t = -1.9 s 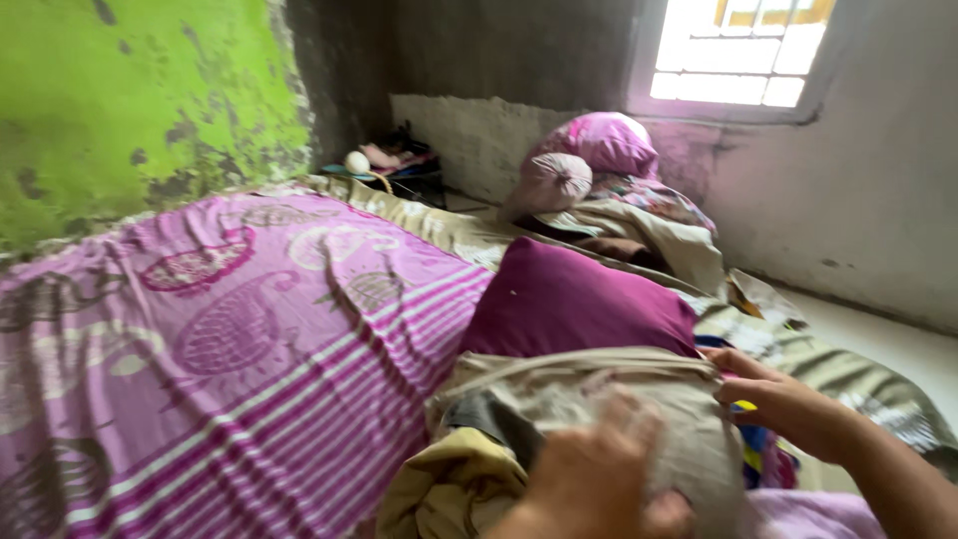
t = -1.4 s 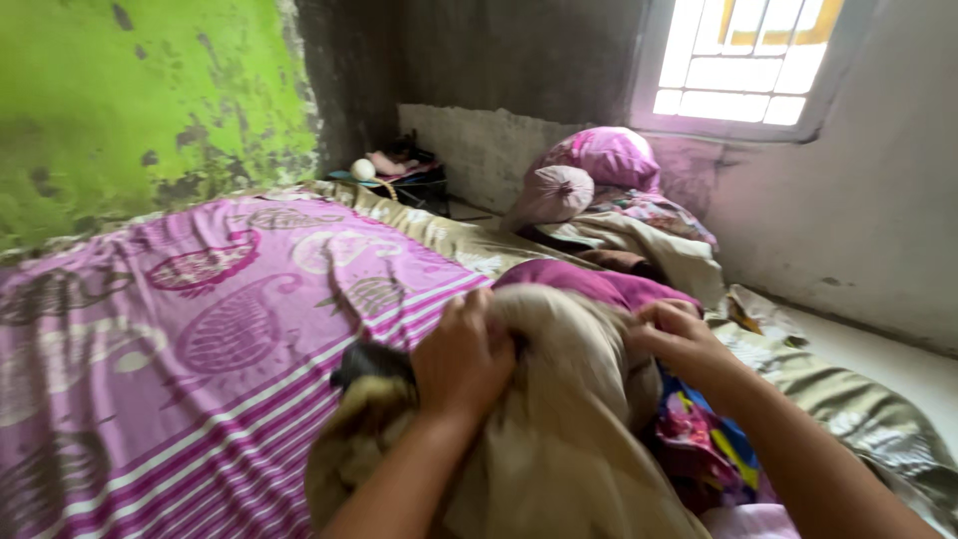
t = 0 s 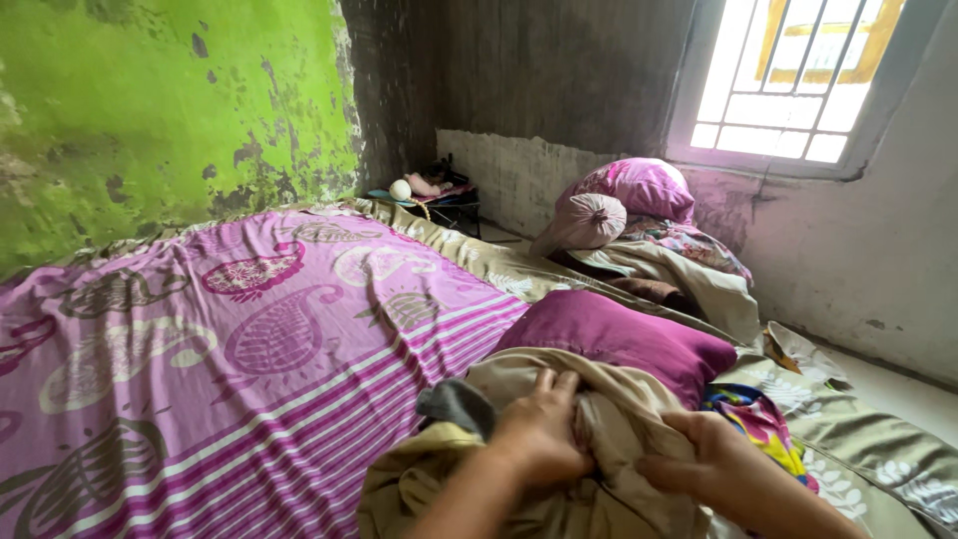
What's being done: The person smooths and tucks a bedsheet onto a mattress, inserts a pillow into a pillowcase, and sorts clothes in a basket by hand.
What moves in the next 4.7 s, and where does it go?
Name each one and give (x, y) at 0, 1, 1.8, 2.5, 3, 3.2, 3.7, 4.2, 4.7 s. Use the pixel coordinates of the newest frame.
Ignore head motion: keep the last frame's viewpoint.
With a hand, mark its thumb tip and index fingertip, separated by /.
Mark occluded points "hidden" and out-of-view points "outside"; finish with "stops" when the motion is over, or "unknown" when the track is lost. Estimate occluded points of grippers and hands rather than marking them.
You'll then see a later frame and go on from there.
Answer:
magenta pillow: (621, 337) (597, 367) (610, 389) (697, 354) (655, 407) stops
beige pillowcase: (599, 442) (567, 495) (613, 501) (607, 475) outside outside outside outside hidden
left hand: (592, 458)/(570, 370) (488, 497)/(491, 482) outside/(603, 536) (546, 508)/(533, 482) (613, 482)/(571, 433) outside/(643, 494) (891, 510)/(818, 357) outside unknown
right hand: (641, 473)/(628, 441) (603, 440)/(618, 397) (673, 398)/(673, 343) (755, 286)/(770, 272) outside/(667, 504) (682, 511)/(670, 489) outside unknown

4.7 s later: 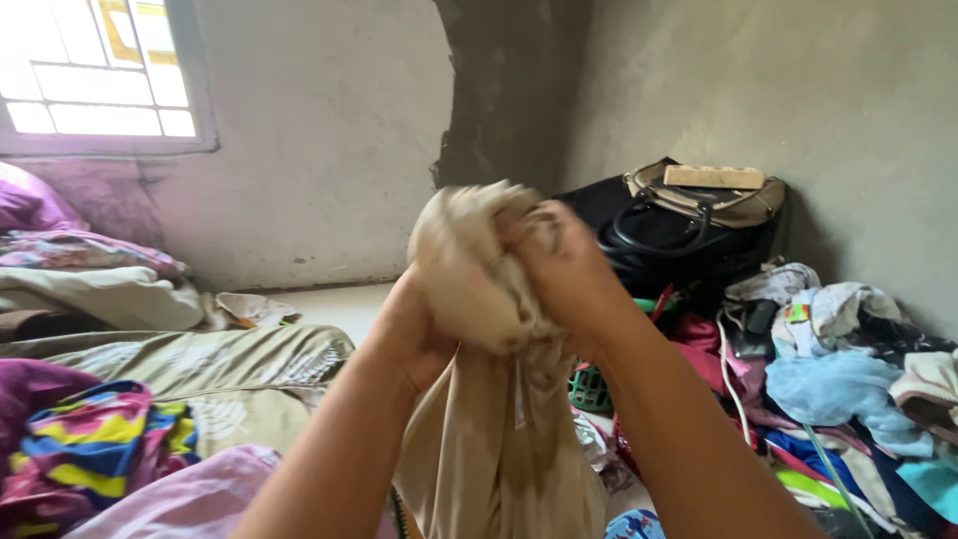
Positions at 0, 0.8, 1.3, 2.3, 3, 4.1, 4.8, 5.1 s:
beige pillowcase: (486, 359) (596, 283) (522, 307) (511, 333) stops
cream and brown garment: (931, 389) (931, 389) (931, 389) (931, 389) (931, 389) outside outside outside
left hand: (459, 249)/(480, 250) (507, 330)/(585, 364) (434, 320)/(460, 308) (461, 284)/(453, 282) (702, 316)/(676, 304) outside/(833, 515) (869, 474)/(848, 432) (806, 438)/(801, 383)
right hand: (508, 214)/(503, 222) (640, 196)/(599, 185) (628, 240)/(602, 241) (525, 351)/(529, 327) (739, 312)/(729, 304) (892, 452)/(900, 417) (871, 348)/(891, 315) (842, 416)/(850, 368)

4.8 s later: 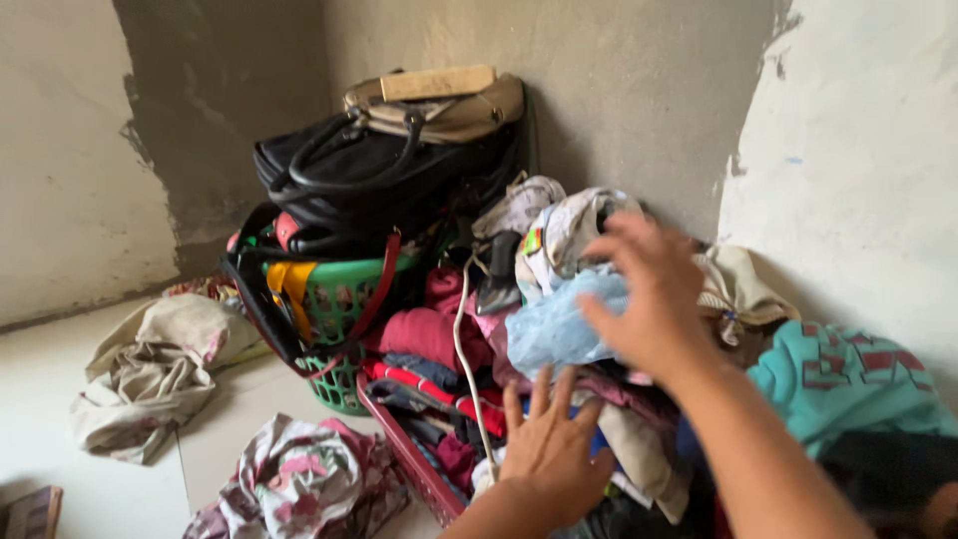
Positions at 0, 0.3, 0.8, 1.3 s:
light blue cloth: (561, 326) (561, 326) (616, 320) (581, 346)
left hand: (605, 461)/(592, 407) (539, 433)/(538, 361) (610, 428)/(610, 390) (586, 440)/(591, 434)
right hand: (585, 306)/(595, 261) (592, 385)/(594, 325) (672, 317)/(676, 297) (621, 393)/(643, 315)

